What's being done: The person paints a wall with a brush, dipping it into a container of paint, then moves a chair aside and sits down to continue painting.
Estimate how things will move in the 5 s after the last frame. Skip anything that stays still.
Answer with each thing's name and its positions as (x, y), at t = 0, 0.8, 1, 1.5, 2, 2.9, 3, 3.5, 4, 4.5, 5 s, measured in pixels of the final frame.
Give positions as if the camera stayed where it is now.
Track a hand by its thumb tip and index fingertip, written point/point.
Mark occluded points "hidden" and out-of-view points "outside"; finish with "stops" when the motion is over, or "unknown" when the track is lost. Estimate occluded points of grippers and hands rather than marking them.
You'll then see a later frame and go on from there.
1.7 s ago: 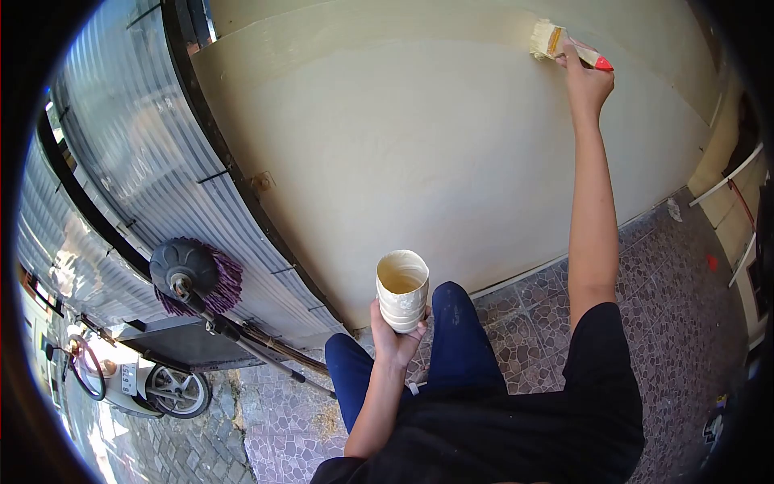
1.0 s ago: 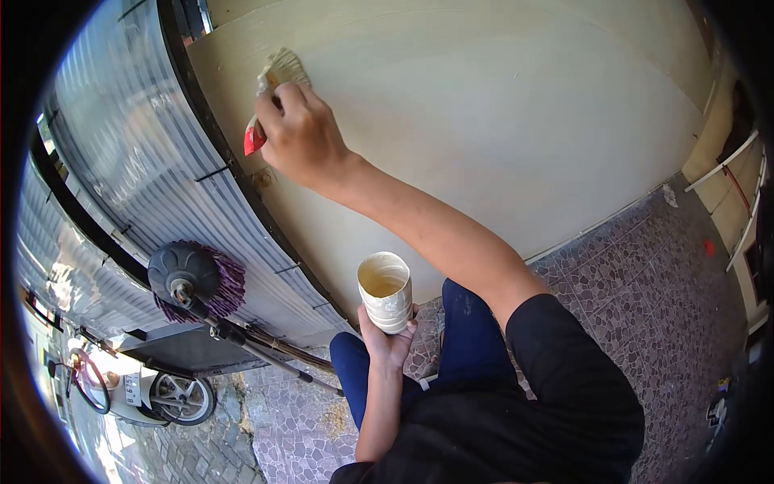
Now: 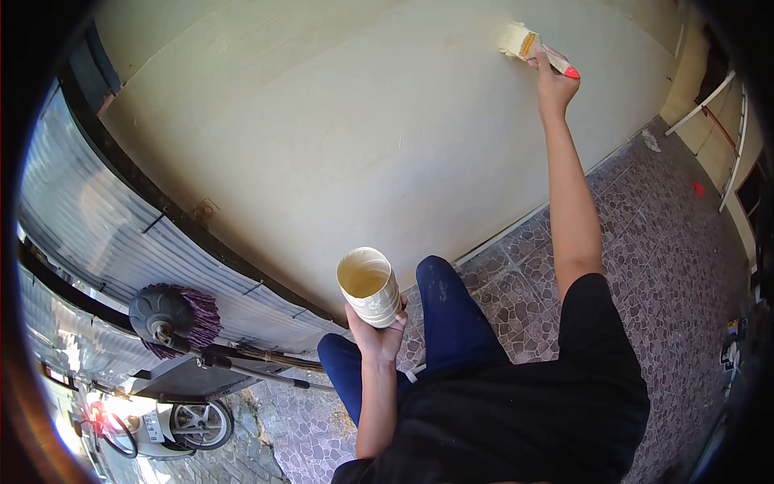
paintbrush with red-tipped handle: (532, 48) (323, 248) (341, 227) (501, 137) (372, 186) (510, 143) (500, 144) (362, 213) (360, 156) (500, 130) (379, 186)
white plastic paint cup: (370, 287) (322, 310) (322, 312) (327, 302) (316, 308) (341, 301) (341, 302) (334, 305) (332, 310) (289, 337) (278, 348)
left hand: (347, 295)/(378, 279) (307, 322)/(332, 300) (306, 322)/(332, 301) (316, 313)/(339, 294) (304, 318)/(327, 297) (330, 309)/(354, 291) (329, 311)/(353, 293) (321, 314)/(345, 295) (318, 319)/(341, 299) (282, 348)/(299, 325) (274, 360)/(287, 337)
right hand: (537, 50)/(538, 48) (330, 261)/(323, 253) (351, 239)/(346, 233) (498, 143)/(501, 136) (367, 202)/(369, 192) (511, 149)/(514, 143) (500, 151)/(504, 144) (365, 227)/(367, 217) (372, 164)/(370, 153) (500, 133)/(502, 128) (377, 199)/(378, 192)

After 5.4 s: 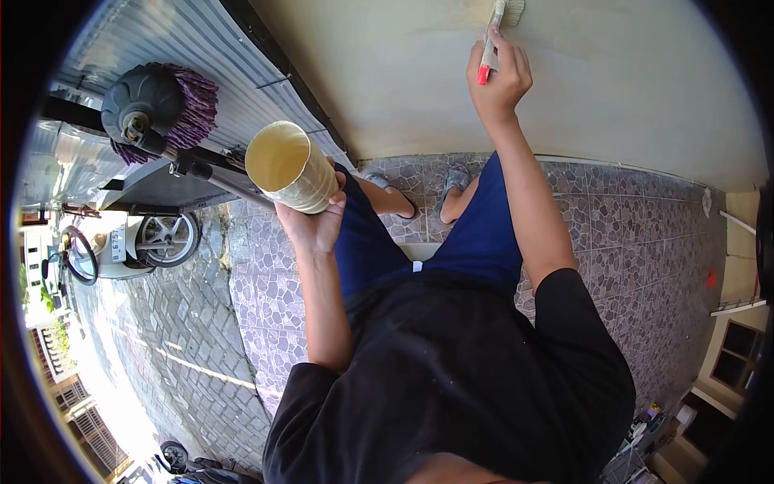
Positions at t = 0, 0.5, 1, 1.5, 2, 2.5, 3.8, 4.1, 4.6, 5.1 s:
paintbrush with red-tipped handle: (495, 27) (497, 27) (498, 29) (554, 16) (326, 60) (409, 24) (317, 50) (425, 45) (596, 80) (510, 27)
white plastic paint cup: (290, 167) (298, 169) (304, 167) (314, 162) (309, 166) (321, 167) (327, 173) (325, 177) (348, 175) (361, 173)
left hand: (278, 177)/(309, 153) (286, 178)/(317, 154) (287, 175)/(327, 153) (295, 168)/(335, 145) (292, 173)/(328, 149) (303, 173)/(339, 151) (309, 174)/(342, 155) (306, 177)/(339, 157) (326, 170)/(363, 156) (345, 166)/(382, 155)
right hand: (482, 41)/(489, 35) (486, 42)/(492, 35) (489, 44)/(495, 36) (546, 23)/(552, 18) (328, 75)/(324, 70) (414, 42)/(414, 28) (326, 68)/(324, 59) (431, 64)/(432, 55) (593, 90)/(600, 85) (496, 39)/(505, 33)

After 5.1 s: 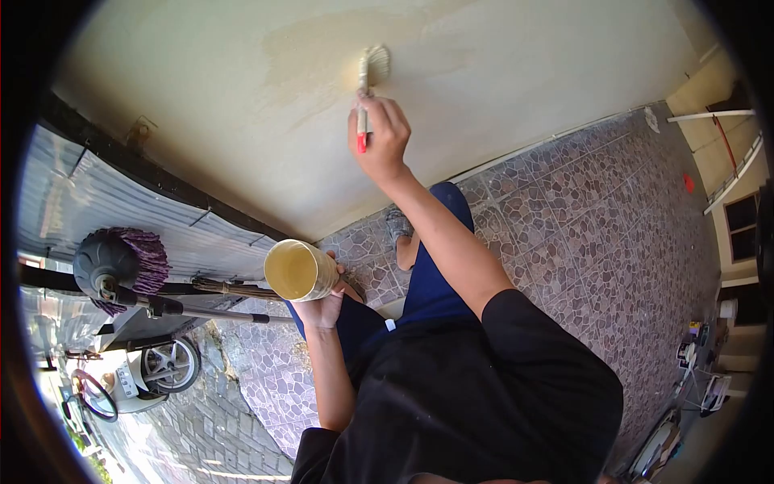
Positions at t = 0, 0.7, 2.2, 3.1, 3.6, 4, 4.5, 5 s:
paintbrush with red-tipped handle: (364, 87) (430, 90) (453, 29) (427, 70) outside (285, 61) outside outside
white plastic paint cup: (300, 271) (307, 275) (320, 273) (312, 282) (314, 279) (305, 283) (314, 280) (323, 275)
left hand: (284, 270)/(311, 249) (294, 272)/(321, 250) (301, 268)/(327, 248) (292, 282)/(318, 260) (294, 275)/(320, 254) (285, 281)/(310, 258) (294, 276)/(318, 255) (304, 269)/(331, 251)
right hand: (357, 106)/(361, 97) (416, 101)/(417, 91) (433, 34)/(463, 29) (458, 71)/(443, 83) outside (275, 93)/(291, 61) outside (513, 0)/(506, 5)

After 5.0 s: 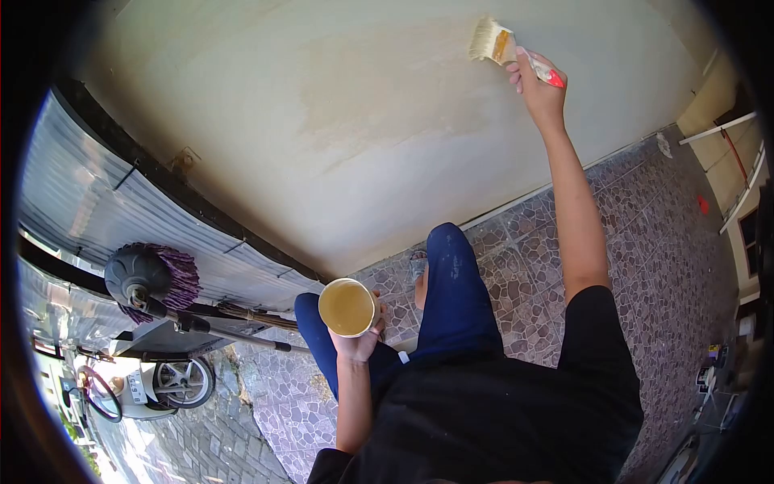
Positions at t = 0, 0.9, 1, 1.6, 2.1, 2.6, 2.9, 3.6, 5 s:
paintbrush with red-tipped handle: (510, 51) (301, 128) (323, 102) (520, 44) (234, 134) (528, 46) (389, 43) (497, 37) (349, 171)
white plastic paint cup: (348, 307) (347, 312) (346, 312) (355, 307) (339, 316) (346, 307) (349, 309) (340, 309) (333, 282)
left hand: (331, 301)/(357, 286) (329, 305)/(358, 290) (328, 306)/(356, 291) (336, 300)/(363, 285) (317, 312)/(345, 295) (328, 300)/(353, 285) (327, 302)/(356, 286) (320, 305)/(347, 286) (308, 286)/(333, 268)
right hand: (517, 51)/(512, 55) (301, 151)/(301, 132) (329, 115)/(332, 106) (526, 44)/(522, 55) (231, 149)/(236, 135) (527, 36)/(523, 57) (378, 55)/(390, 43) (508, 29)/(498, 41) (387, 182)/(373, 169)

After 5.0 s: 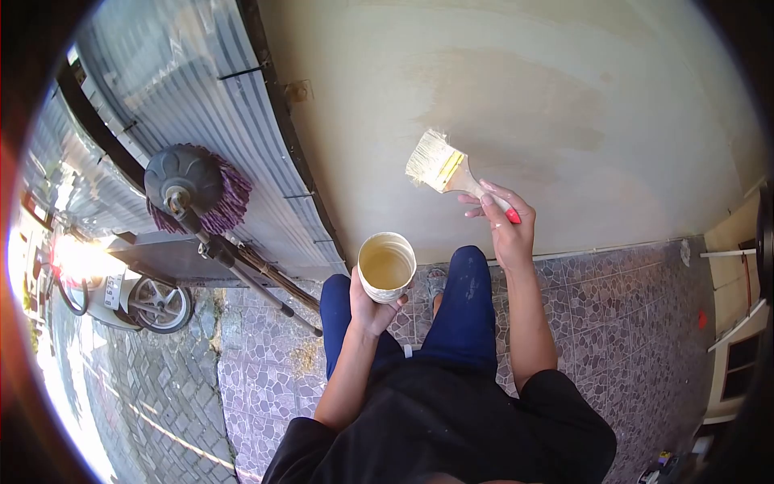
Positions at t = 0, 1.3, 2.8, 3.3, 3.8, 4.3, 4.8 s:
paintbrush with red-tipped handle: (457, 174) (492, 125) (449, 19) (590, 80) (349, 23) (559, 68) (484, 4)
white plastic paint cup: (387, 266) (386, 269) (395, 263) (410, 269) (396, 271) (404, 271) (414, 279)
left hand: (360, 261)/(392, 253) (364, 265)/(395, 258) (368, 257)/(399, 250) (384, 260)/(415, 254) (365, 264)/(398, 258) (376, 263)/(408, 258) (388, 267)/(422, 264)
right hand: (487, 197)/(478, 181) (531, 168)/(516, 154) (509, 56)/(462, 30) (621, 124)/(595, 85) (404, 41)/(365, 28) (594, 111)/(568, 76) (538, 44)/(507, 17)

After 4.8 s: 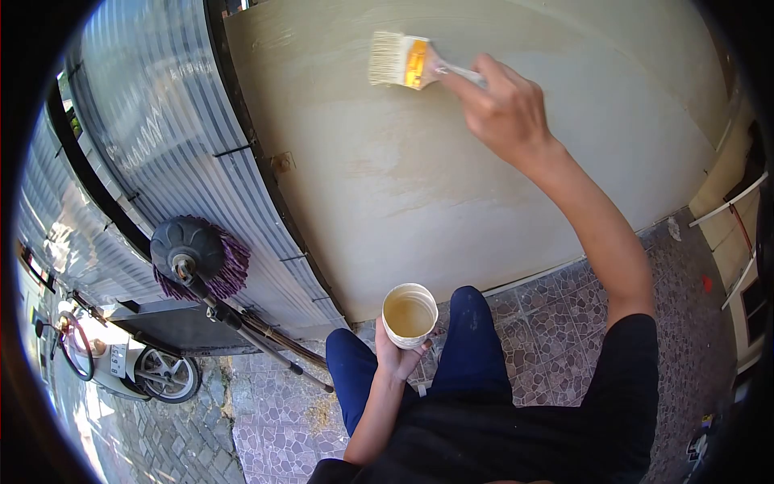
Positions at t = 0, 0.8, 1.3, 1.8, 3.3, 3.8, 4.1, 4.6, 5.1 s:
paintbrush with red-tipped handle: (422, 65) (567, 94) (374, 51) (529, 31) (599, 117) (495, 155) (452, 208) (511, 214) (428, 243)
white plastic paint cup: (409, 316) (413, 318) (414, 321) (413, 319) (416, 322) (422, 318) (413, 324) (396, 319) (375, 292)
left hand: (383, 310)/(414, 302) (391, 311)/(421, 305) (389, 314)/(418, 306) (390, 312)/(420, 304) (395, 312)/(424, 305) (404, 311)/(433, 305) (395, 318)/(425, 311) (379, 312)/(406, 304) (360, 285)/(383, 279)
right hand: (472, 88)/(441, 72) (583, 112)/(576, 100) (405, 59)/(438, 80) (549, 32)/(568, 60) (603, 126)/(610, 138) (501, 179)/(507, 186) (465, 225)/(472, 227) (508, 229)/(508, 235) (434, 260)/(436, 262)

